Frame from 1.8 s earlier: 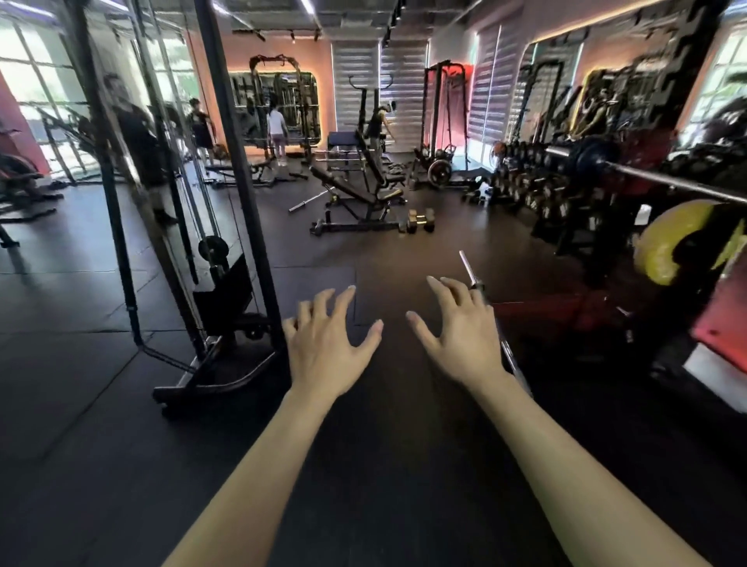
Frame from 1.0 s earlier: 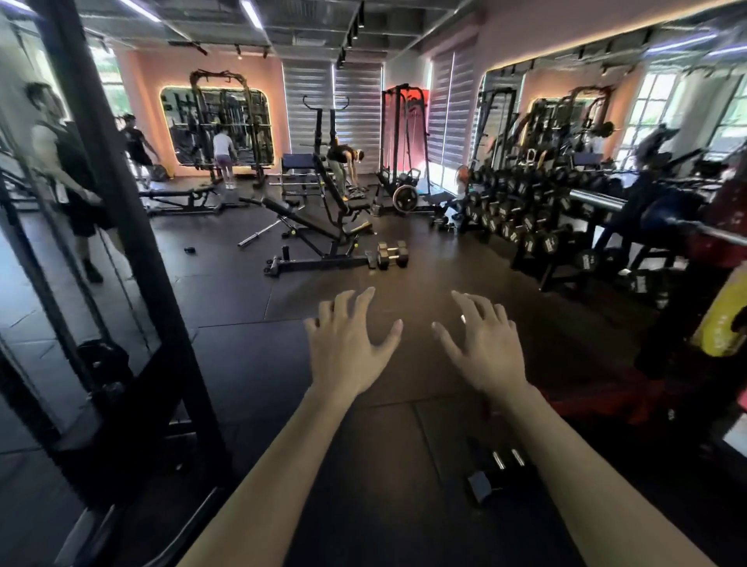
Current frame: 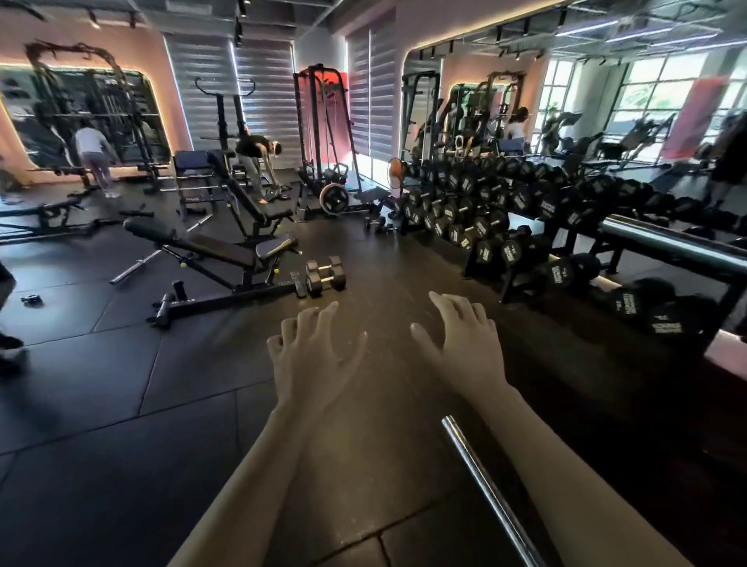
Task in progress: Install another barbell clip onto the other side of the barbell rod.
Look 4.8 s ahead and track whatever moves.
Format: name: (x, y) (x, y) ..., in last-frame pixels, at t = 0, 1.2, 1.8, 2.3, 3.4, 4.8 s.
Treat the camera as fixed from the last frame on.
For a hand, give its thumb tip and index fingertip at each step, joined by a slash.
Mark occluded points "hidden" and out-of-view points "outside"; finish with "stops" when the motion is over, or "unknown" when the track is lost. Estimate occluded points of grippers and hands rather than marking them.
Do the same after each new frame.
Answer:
left hand: (364, 333)/(335, 305) (469, 191)/(463, 183) (538, 185)/(540, 180) (635, 186)/(642, 180) outside outside
right hand: (417, 324)/(436, 293) (489, 191)/(504, 185) (551, 186)/(570, 182) (649, 186)/(670, 184) outside outside

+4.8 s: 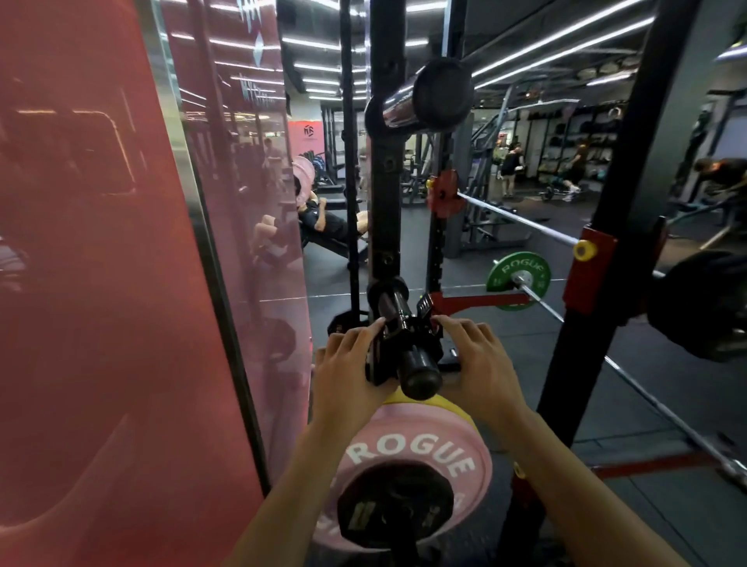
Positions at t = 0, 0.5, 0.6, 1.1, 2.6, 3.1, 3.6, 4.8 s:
black barbell clip: (406, 339) (440, 409) (470, 419) outside outside outside outside outside
left hand: (402, 372)/(381, 320) (437, 450)/(402, 371) (461, 466)/(426, 381) outside outside outside outside outside
right hand: (421, 371)/(436, 319) (455, 449)/(475, 366) (485, 467)/(506, 376) outside outside outside outside outside

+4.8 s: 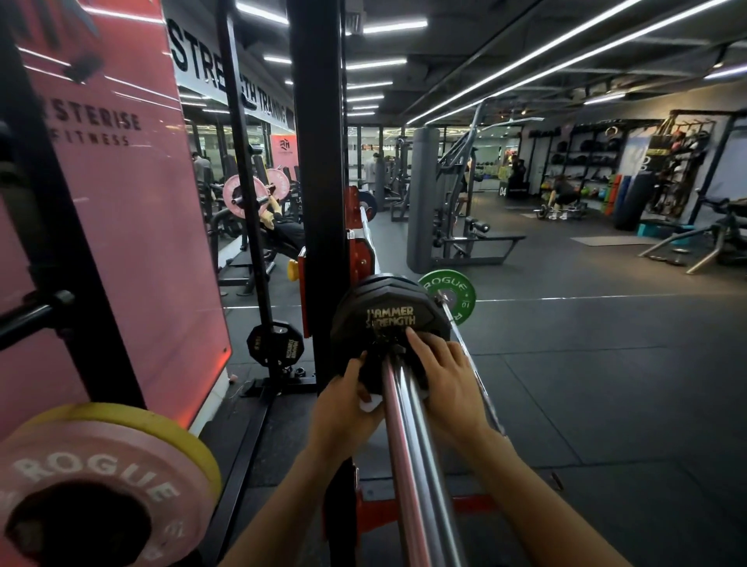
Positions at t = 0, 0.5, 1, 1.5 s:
left hand: (391, 400)/(374, 357) (397, 363)/(383, 315) (398, 366)/(400, 318) (391, 362)/(384, 327)

